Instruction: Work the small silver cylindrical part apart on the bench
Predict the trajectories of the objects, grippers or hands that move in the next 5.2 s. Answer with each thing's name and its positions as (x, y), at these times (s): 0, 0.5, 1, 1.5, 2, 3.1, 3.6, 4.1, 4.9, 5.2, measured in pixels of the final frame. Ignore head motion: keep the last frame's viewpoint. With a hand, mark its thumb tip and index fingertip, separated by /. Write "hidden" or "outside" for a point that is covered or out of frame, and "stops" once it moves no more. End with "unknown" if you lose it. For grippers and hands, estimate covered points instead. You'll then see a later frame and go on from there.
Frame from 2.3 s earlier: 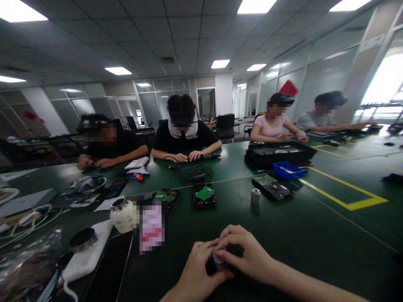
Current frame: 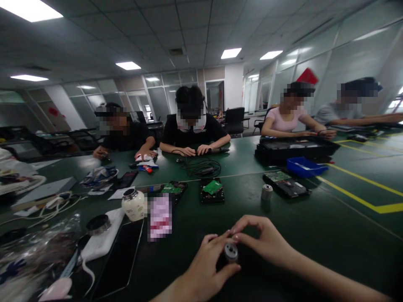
left hand: (239, 271)/(238, 242) (238, 269)/(238, 243) (238, 270)/(237, 239) (238, 270)/(237, 242) (238, 272)/(238, 242) (237, 267)/(236, 242) (238, 271)/(234, 239) (239, 273)/(231, 236) (238, 270)/(236, 238) (238, 272)/(238, 243)
right hand: (234, 235)/(234, 235) (247, 232)/(247, 231) (229, 250)/(231, 253) (250, 231)/(255, 230) (232, 249)/(241, 255) (230, 251)/(227, 241) (235, 232)/(235, 232) (244, 228)/(242, 223) (229, 247)/(233, 249) (228, 249)/(231, 247)

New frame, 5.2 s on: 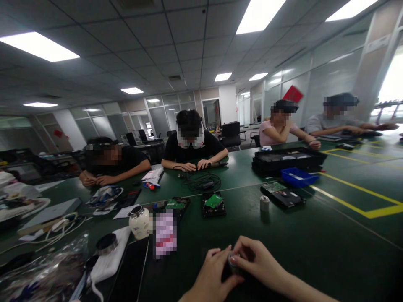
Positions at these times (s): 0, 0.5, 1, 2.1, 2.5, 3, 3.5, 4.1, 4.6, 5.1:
right hand: (230, 258)/(233, 257) (232, 262)/(235, 261) (236, 258)/(233, 259) (246, 241)/(244, 240) (235, 251)/(232, 250) (234, 255)/(230, 256) (232, 259)/(229, 259) (246, 240)/(245, 238) (233, 258)/(230, 256) (233, 258)/(233, 258)

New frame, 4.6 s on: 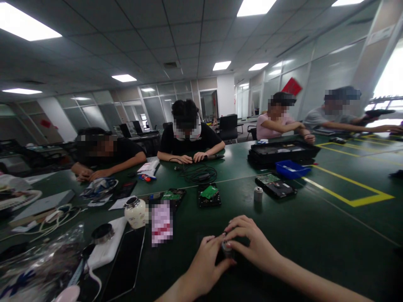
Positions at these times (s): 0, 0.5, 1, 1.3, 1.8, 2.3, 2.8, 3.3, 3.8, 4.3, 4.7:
right hand: (226, 244)/(223, 242) (226, 244)/(226, 244) (229, 248)/(223, 243) (238, 216)/(238, 215) (237, 224)/(237, 225) (230, 241)/(230, 244) (230, 260)/(222, 231) (231, 255)/(225, 239) (233, 252)/(231, 241) (229, 236)/(226, 234) (238, 232)/(235, 224)

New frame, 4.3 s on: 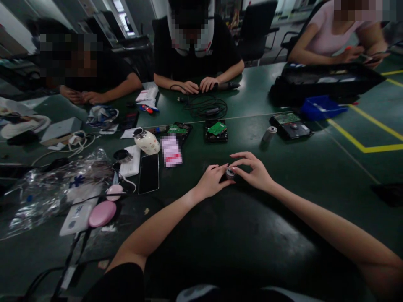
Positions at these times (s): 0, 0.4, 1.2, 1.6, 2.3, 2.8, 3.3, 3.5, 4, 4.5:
left hand: (235, 182)/(233, 168) (235, 183)/(232, 168) (235, 182)/(233, 167) (235, 182)/(233, 169) (235, 182)/(233, 170) (235, 182)/(234, 169) (235, 182)/(234, 169) (234, 182)/(234, 169) (229, 170)/(231, 165) (229, 162)/(230, 162)
right hand: (234, 167)/(231, 165) (240, 164)/(238, 158) (233, 170)/(229, 168) (235, 178)/(229, 160) (232, 171)/(230, 170) (248, 157)/(246, 156) (234, 170)/(231, 170) (233, 171)/(230, 169) (229, 182)/(228, 159) (228, 183)/(231, 173)

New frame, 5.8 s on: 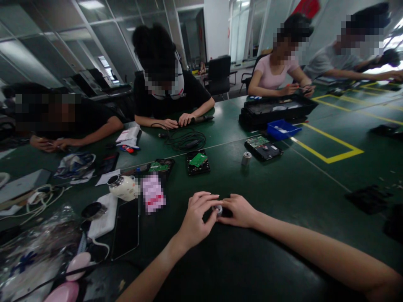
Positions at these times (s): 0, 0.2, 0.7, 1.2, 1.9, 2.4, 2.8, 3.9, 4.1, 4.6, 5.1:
left hand: (216, 211)/(222, 203) (219, 210)/(215, 195) (203, 190)/(198, 191) (213, 206)/(208, 211) (213, 203)/(207, 210) (219, 183)/(214, 186) (209, 202)/(207, 207) (221, 223)/(216, 203) (214, 210)/(210, 203) (199, 195)/(198, 191) (212, 203)/(211, 199)

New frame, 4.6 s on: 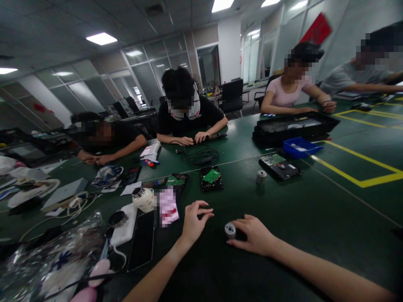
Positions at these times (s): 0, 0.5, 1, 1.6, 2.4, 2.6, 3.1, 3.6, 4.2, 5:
left hand: (212, 213)/(210, 208) (225, 222)/(224, 218) (231, 227)/(230, 225) (234, 233)/(227, 224) (220, 216)/(219, 212) (213, 215)/(212, 214) (229, 224)/(229, 222) (229, 226)/(227, 224) (231, 232)/(231, 225) (210, 210)/(210, 209)

